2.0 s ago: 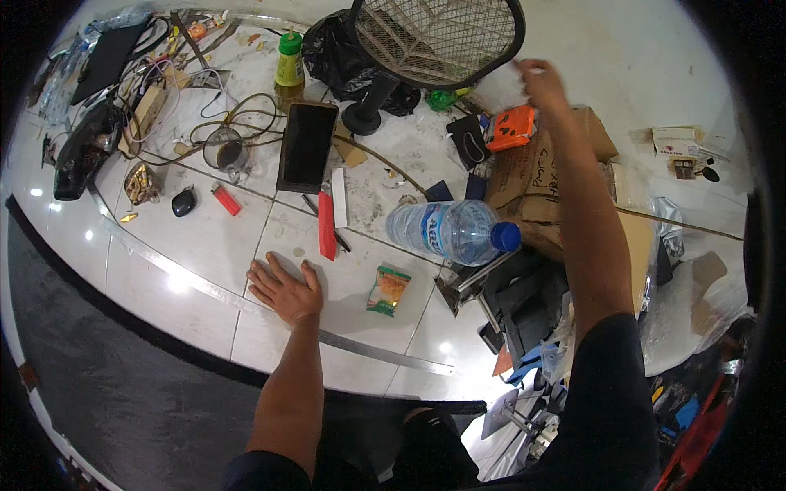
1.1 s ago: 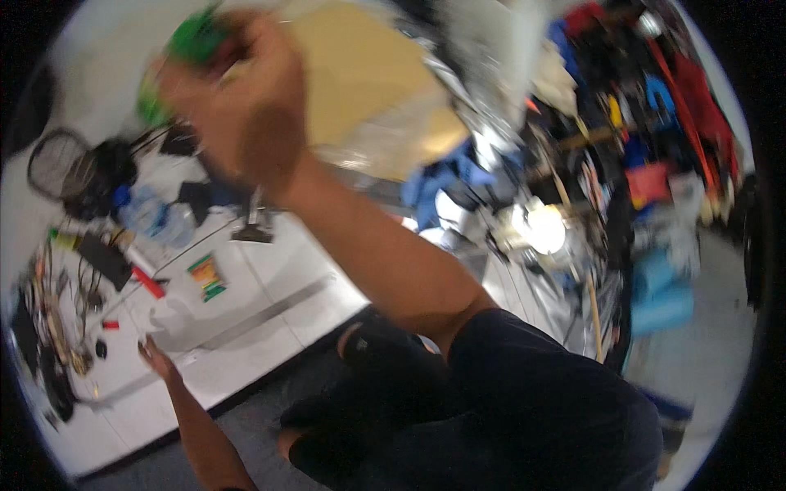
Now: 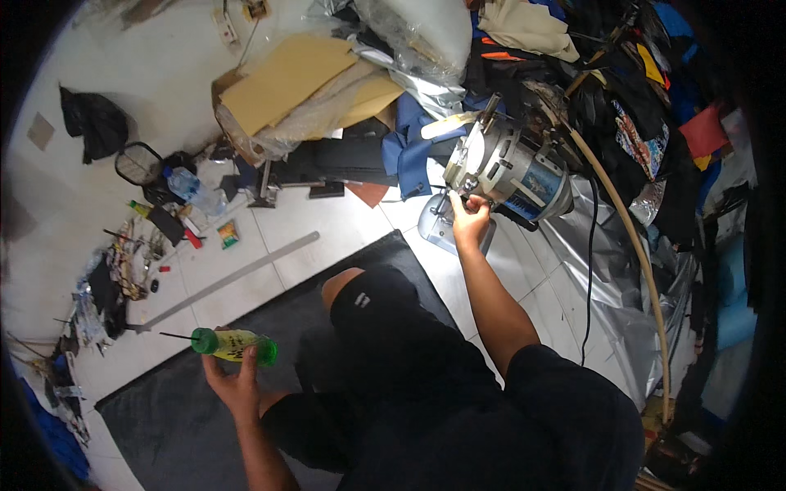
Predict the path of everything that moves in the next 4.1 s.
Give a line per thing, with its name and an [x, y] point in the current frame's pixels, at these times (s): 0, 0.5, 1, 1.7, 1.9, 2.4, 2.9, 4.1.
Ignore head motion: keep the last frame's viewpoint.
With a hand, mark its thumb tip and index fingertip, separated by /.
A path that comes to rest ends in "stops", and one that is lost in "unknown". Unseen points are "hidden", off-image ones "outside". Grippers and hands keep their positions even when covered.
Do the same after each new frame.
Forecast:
green oil bottle with yellow label and thin black nozzle: [236, 345] [270, 304] [310, 310] [315, 322] [317, 323] [318, 318] [393, 277] [488, 298]
left hand: [248, 347]/[218, 331] [285, 312]/[266, 289] [331, 321]/[312, 298] [328, 335]/[312, 313] [330, 335]/[314, 312] [336, 326]/[319, 306] [411, 289]/[402, 261] [469, 195]/[461, 182]
right hand: [453, 195]/[471, 200] [458, 189]/[470, 191] [453, 183]/[458, 183] [455, 182]/[461, 177] [452, 181]/[464, 180] [455, 189]/[466, 182] [409, 310]/[407, 274] [475, 314]/[486, 292]

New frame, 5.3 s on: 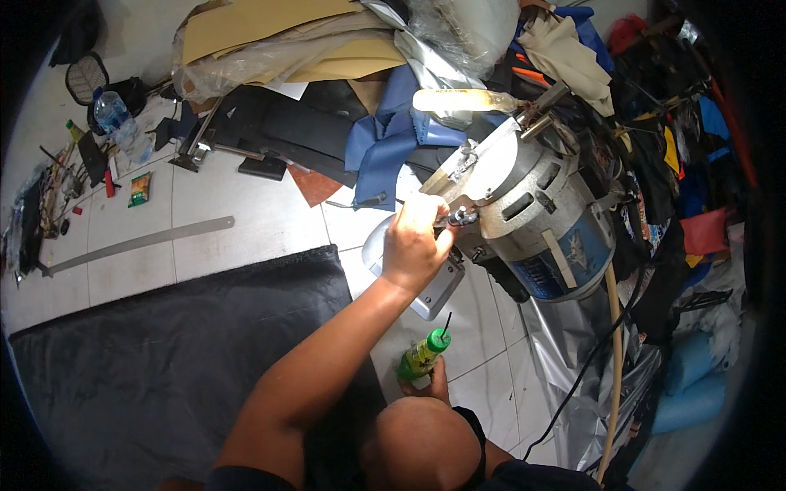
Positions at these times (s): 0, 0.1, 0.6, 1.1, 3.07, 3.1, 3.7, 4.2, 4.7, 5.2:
green oil bottle with yellow label and thin black nozzle: [421, 356] [426, 356] [424, 354] [421, 354] [449, 365] [449, 365] [452, 364] [453, 363] [456, 363] [452, 356]
small metal oil cup: [443, 221] [447, 223] [447, 220] [448, 221] [375, 313] [375, 314] [373, 321] [373, 324] [372, 325] [364, 324]
left hand: [454, 229]/[444, 206] [453, 232]/[448, 210] [452, 229]/[445, 211] [446, 233]/[447, 211] [373, 315]/[379, 304] [372, 316]/[378, 305] [374, 325]/[376, 306] [374, 327]/[375, 306] [371, 328]/[377, 309] [368, 327]/[370, 307]
right hand: [400, 381]/[423, 356] [402, 381]/[426, 355] [404, 381]/[423, 355] [401, 381]/[420, 354] [467, 403]/[477, 374] [467, 403]/[476, 374] [478, 397]/[486, 367] [481, 394]/[487, 366] [484, 393]/[491, 363] [482, 389]/[489, 358]

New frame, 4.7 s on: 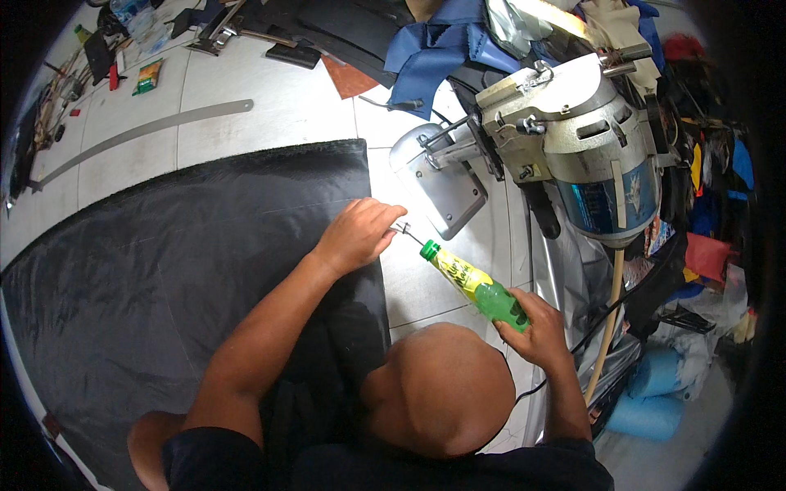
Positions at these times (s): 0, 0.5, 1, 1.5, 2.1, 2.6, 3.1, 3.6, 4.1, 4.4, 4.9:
green oil bottle with yellow label and thin black nozzle: [475, 286] [474, 278] [468, 274] [467, 273] [470, 271] [461, 279] [467, 272] [481, 272] [476, 273] stops
left hand: [391, 233]/[402, 212] [388, 231]/[397, 208] [384, 237]/[393, 203] [382, 235]/[389, 209] [379, 232]/[383, 218] [384, 242]/[392, 227] [388, 237]/[394, 223] [395, 239]/[401, 225] [381, 236]/[387, 225] [380, 235]/[386, 224] unknown
right hand: [500, 325]/[511, 294] [499, 320]/[510, 288] [496, 311]/[504, 278] [494, 309]/[501, 278] [498, 310]/[505, 273] [479, 316]/[489, 282] [484, 306]/[493, 282] [496, 302]/[502, 283] [491, 306]/[502, 283] stops

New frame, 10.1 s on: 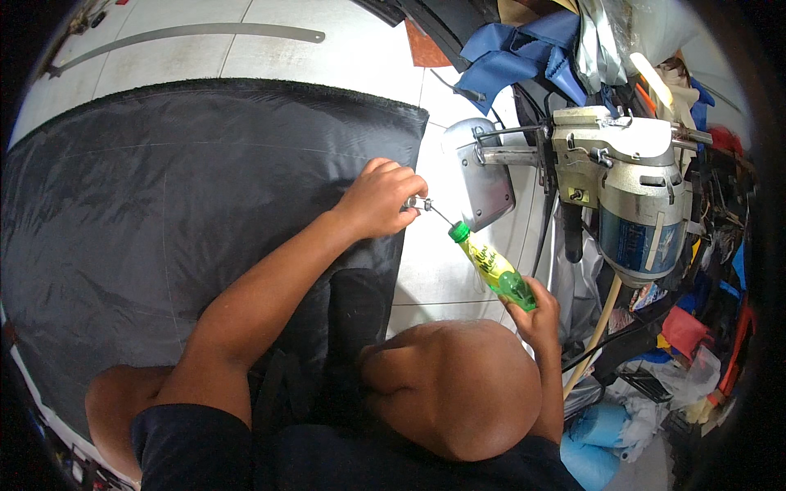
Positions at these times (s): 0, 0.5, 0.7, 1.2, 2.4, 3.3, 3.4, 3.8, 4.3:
green oil bottle with yellow label and thin black nozzle: [494, 268] [490, 267] [486, 267] [469, 256] [452, 261] [440, 256] [441, 257] [441, 258] [461, 257]
small metal oil cup: [418, 203] [417, 204] [418, 199] [481, 163] [552, 151] [561, 149] [565, 152] [569, 151] [572, 151]
left hand: [414, 211]/[420, 196] [414, 210]/[418, 196] [415, 206]/[416, 192] [480, 176]/[480, 156] [557, 163]/[556, 143] [562, 159]/[565, 142] [564, 160]/[566, 144] stops
right hand: [507, 301]/[519, 282] [502, 302]/[517, 280] [495, 304]/[514, 274] [454, 282]/[481, 262] [431, 280]/[449, 265] [420, 278]/[439, 264] [420, 278]/[439, 264] [421, 276]/[440, 262] [429, 257]/[455, 246]

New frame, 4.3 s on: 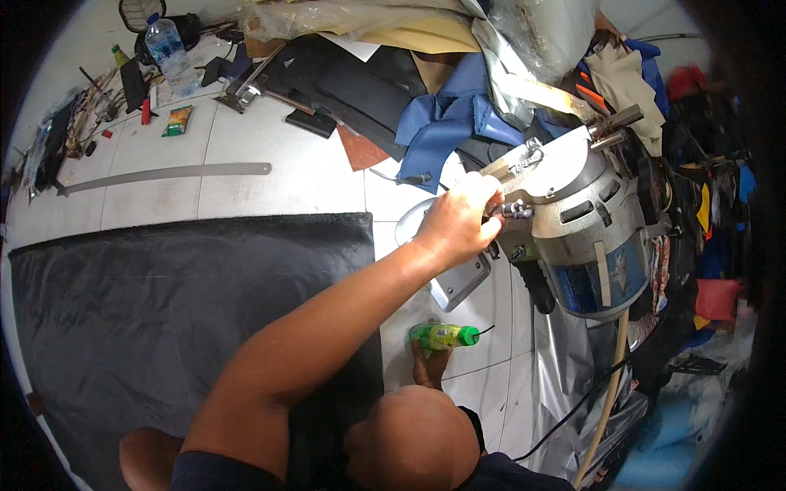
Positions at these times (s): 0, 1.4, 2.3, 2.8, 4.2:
green oil bottle with yellow label and thin black nozzle: [443, 335] [450, 334] [454, 330] [459, 327] [438, 336]

